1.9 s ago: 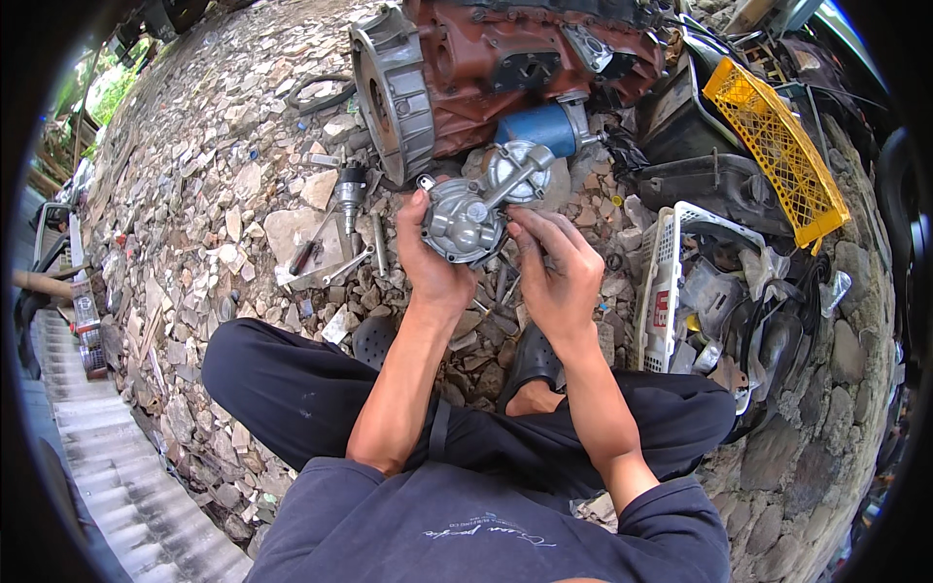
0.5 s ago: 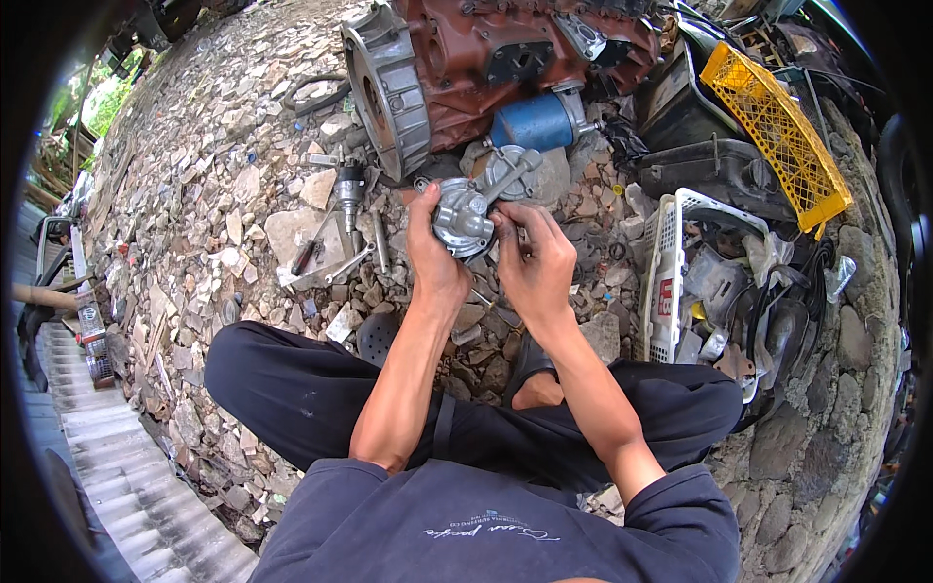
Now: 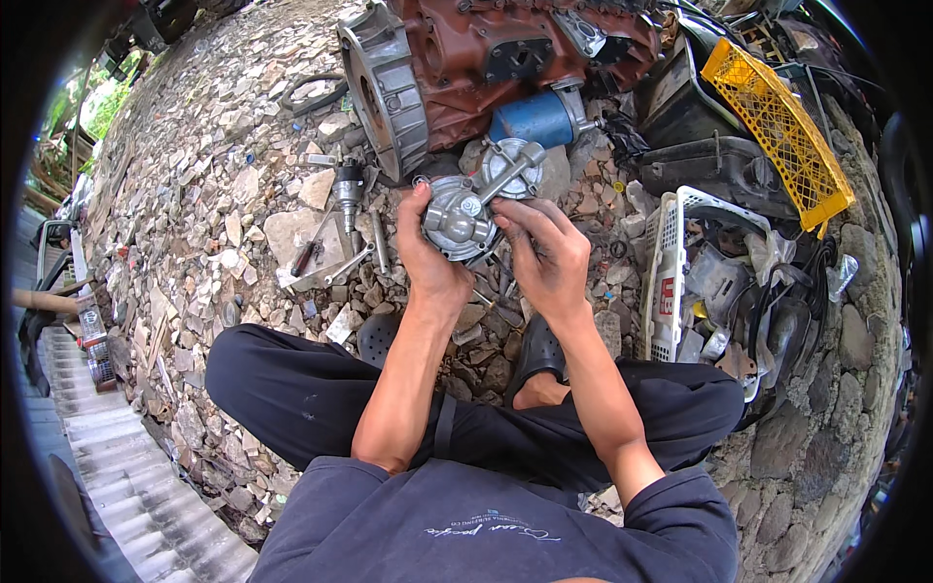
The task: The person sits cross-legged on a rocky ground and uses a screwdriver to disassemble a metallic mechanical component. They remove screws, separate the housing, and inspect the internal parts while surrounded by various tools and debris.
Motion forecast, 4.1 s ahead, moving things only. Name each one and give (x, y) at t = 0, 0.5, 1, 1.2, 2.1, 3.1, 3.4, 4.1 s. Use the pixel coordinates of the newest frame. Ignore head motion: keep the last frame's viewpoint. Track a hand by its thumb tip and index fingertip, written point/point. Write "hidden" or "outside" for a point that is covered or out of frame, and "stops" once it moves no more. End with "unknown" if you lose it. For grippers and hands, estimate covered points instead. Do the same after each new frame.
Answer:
silver metal fuel pump assembly: (477, 204) (479, 205) (482, 207) (484, 209) (442, 201) (455, 263) (445, 254) (442, 217)
left hand: (415, 186)/(449, 183) (419, 186)/(451, 184) (426, 186)/(455, 185) (424, 188)/(455, 185) (385, 212)/(437, 185) (449, 219)/(469, 237) (432, 215)/(463, 234) (425, 194)/(456, 191)
right hand: (505, 219)/(505, 206) (504, 227)/(507, 210) (507, 230)/(504, 211) (511, 231)/(505, 211) (466, 242)/(486, 207) (494, 293)/(485, 256) (485, 258)/(489, 211) (504, 311)/(509, 293)

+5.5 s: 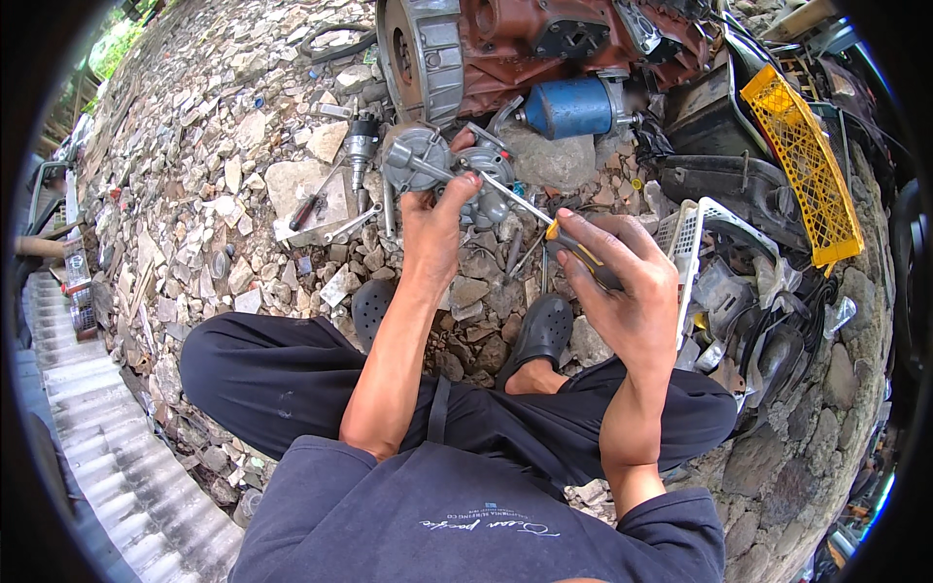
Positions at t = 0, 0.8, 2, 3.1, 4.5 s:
black and yellow handled screwdriver: (561, 238) (569, 228) (549, 244) (526, 235) (534, 241)
left hand: (474, 176)/(467, 142) (493, 188)/(480, 151) (487, 195)/(480, 174) (462, 188)/(445, 158) (466, 188)/(463, 175)
right hand: (570, 259)/(567, 216) (589, 262)/(567, 223) (558, 261)/(561, 226) (539, 256)/(541, 221) (546, 262)/(550, 227)

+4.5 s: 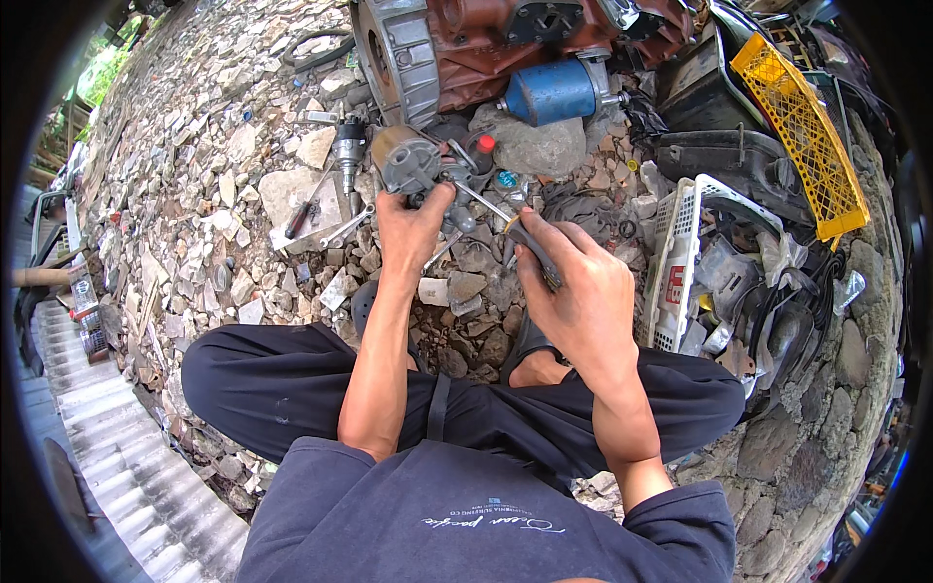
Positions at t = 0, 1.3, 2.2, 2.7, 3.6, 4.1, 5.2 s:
silver metal fuel pump assembly: (421, 171) (397, 166) (384, 174) (399, 171) (387, 179) stops
black and yellow handled screwdriver: (520, 232) (502, 229) (474, 240) (478, 242) (473, 247) stops
left hand: (446, 184)/(443, 170) (425, 187)/(418, 170) (390, 159)/(406, 189) (402, 160)/(415, 185) (408, 187)/(383, 180) (412, 185)/(386, 179) (393, 182)/(394, 183)
right hand: (528, 253)/(529, 217) (509, 252)/(515, 221) (483, 266)/(494, 233) (486, 268)/(498, 253) (475, 270)/(487, 248) (472, 261)/(477, 247) (474, 255)/(477, 244)

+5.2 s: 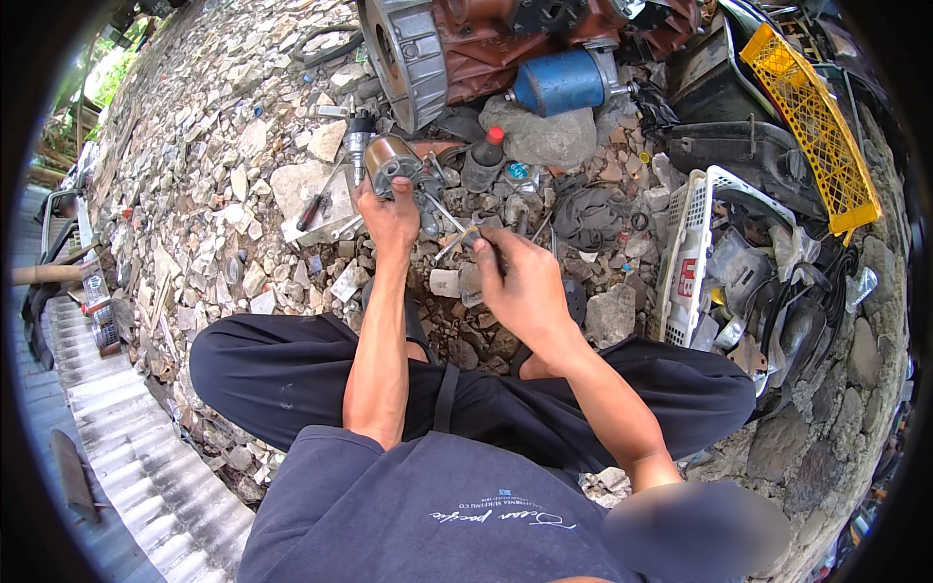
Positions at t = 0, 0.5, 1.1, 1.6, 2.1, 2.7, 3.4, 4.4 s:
silver metal fuel pump assembly: (398, 169) (393, 167) (404, 169) (410, 173) (418, 175) (410, 169) (412, 172) (418, 171)
left hand: (401, 173)/(403, 175) (409, 166)/(397, 173) (421, 169)/(404, 179) (428, 176)/(412, 184) (429, 176)/(407, 177) (421, 169)/(397, 175) (432, 171)/(413, 185) (431, 169)/(409, 187)
right hand: (481, 244)/(485, 233) (477, 239)/(485, 218) (483, 235)/(475, 240) (484, 241)/(475, 250) (487, 247)/(488, 228) (483, 250)/(488, 234) (483, 253)/(482, 233) (487, 242)/(493, 233)

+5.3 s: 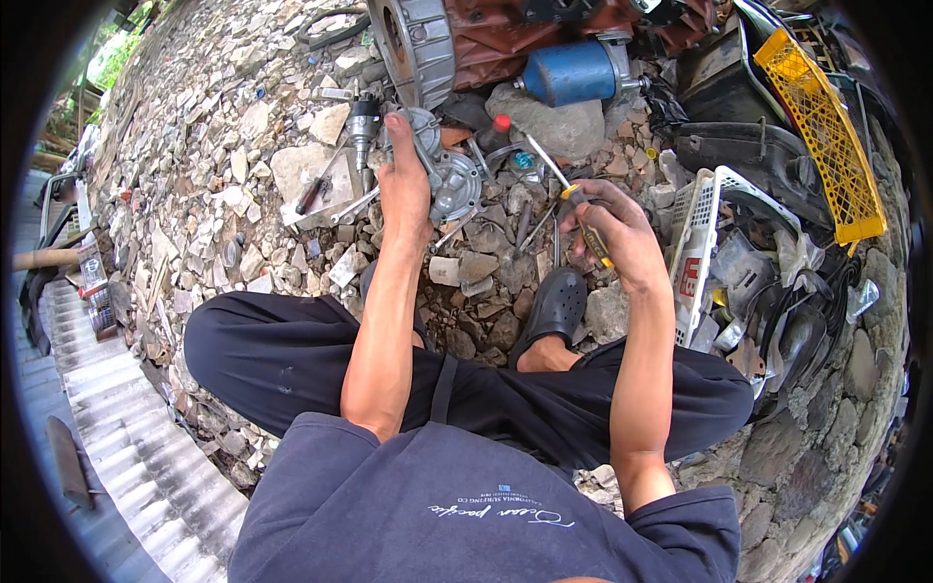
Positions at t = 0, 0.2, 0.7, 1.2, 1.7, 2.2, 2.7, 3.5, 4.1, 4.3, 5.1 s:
silver metal fuel pump assembly: (440, 169) (444, 161) (463, 149) (486, 156) (489, 162) (494, 161) (488, 162) (463, 162) (401, 134) (394, 132) (415, 130)
black and yellow handled screwdriver: (576, 201) (569, 208) (572, 204) (598, 195) (607, 205) (603, 203) (603, 207) (593, 211) (623, 241) (607, 262) (579, 258)
left hand: (386, 118)/(435, 156) (380, 108)/(451, 139) (379, 99)/(457, 126) (390, 102)/(495, 130) (399, 106)/(514, 143) (434, 119)/(514, 147) (405, 114)/(514, 144) (360, 110)/(488, 122) (310, 119)/(379, 92) (307, 122)/(375, 97) (346, 111)/(431, 108)
right hand: (580, 208)/(569, 193) (570, 210)/(565, 198) (560, 193)/(544, 195) (574, 199)/(578, 167) (572, 219)/(587, 179) (579, 216)/(581, 176) (569, 221)/(582, 177) (554, 226)/(581, 176) (602, 256)/(606, 210) (586, 282)/(588, 231) (573, 281)/(574, 224)

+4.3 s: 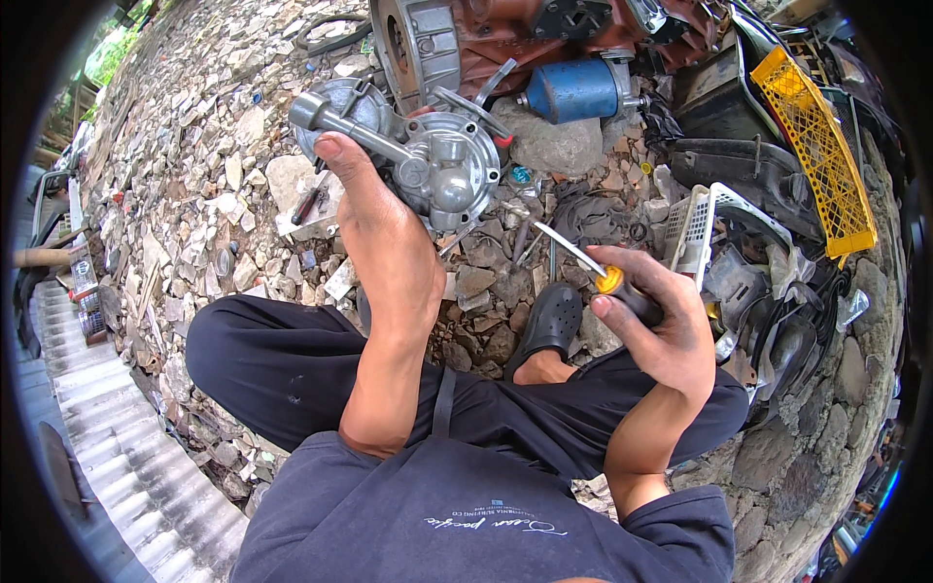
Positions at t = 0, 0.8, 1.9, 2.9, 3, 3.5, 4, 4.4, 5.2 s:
silver metal fuel pump assembly: (410, 152) (430, 150) (457, 167) (475, 187) (470, 191) (364, 193) (385, 207) (419, 198) (438, 191)
black and yellow handled screwdriver: (614, 284) (587, 280) (562, 204) (563, 214) (560, 216) (528, 255) (507, 277) stops
left hand: (323, 139)/(387, 113) (363, 129)/(444, 126) (389, 166)/(443, 145) (403, 169)/(468, 148) (397, 168)/(461, 152) (343, 168)/(363, 170) (367, 179)/(384, 181) (387, 160)/(412, 167) (407, 153)/(422, 220)
right hand: (594, 304)/(596, 254) (580, 301)/(582, 247) (529, 208)/(541, 208) (523, 221)/(540, 208) (527, 218)/(541, 206) (521, 261)/(531, 255) (505, 217)/(507, 212) (506, 214)/(502, 205) (538, 179)/(541, 169)

